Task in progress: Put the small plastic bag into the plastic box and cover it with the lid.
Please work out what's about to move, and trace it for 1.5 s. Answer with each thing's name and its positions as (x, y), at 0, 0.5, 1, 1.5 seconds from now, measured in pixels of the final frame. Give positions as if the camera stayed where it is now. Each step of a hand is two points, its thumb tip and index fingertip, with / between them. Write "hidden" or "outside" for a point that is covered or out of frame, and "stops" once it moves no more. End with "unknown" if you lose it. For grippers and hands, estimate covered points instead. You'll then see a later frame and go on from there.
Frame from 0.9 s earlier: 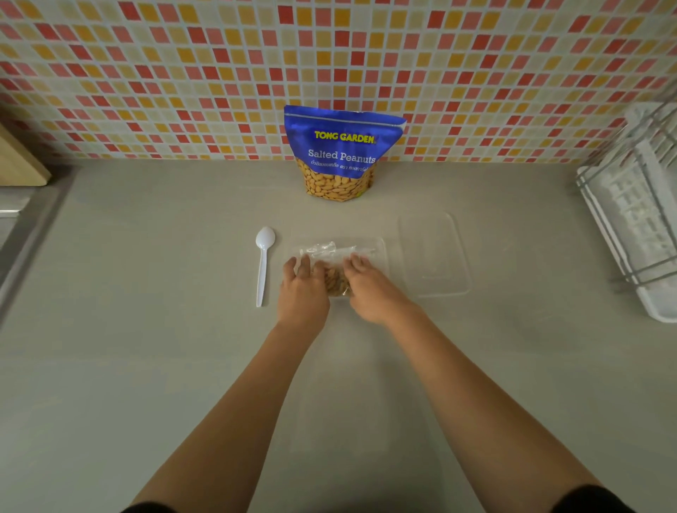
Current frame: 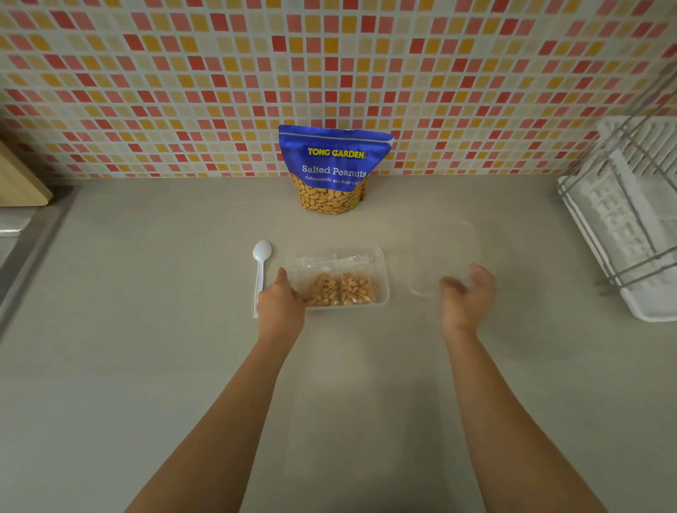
clear plastic lid: (444, 258) (361, 248) (334, 278) (335, 284)
left hand: (288, 289)/(285, 280) (309, 243)/(302, 225) (288, 286)/(279, 275) (288, 288)/(281, 275)
right hand: (446, 279)/(480, 266) (411, 235)/(406, 229) (381, 263)/(383, 251) (381, 268)/(385, 252)

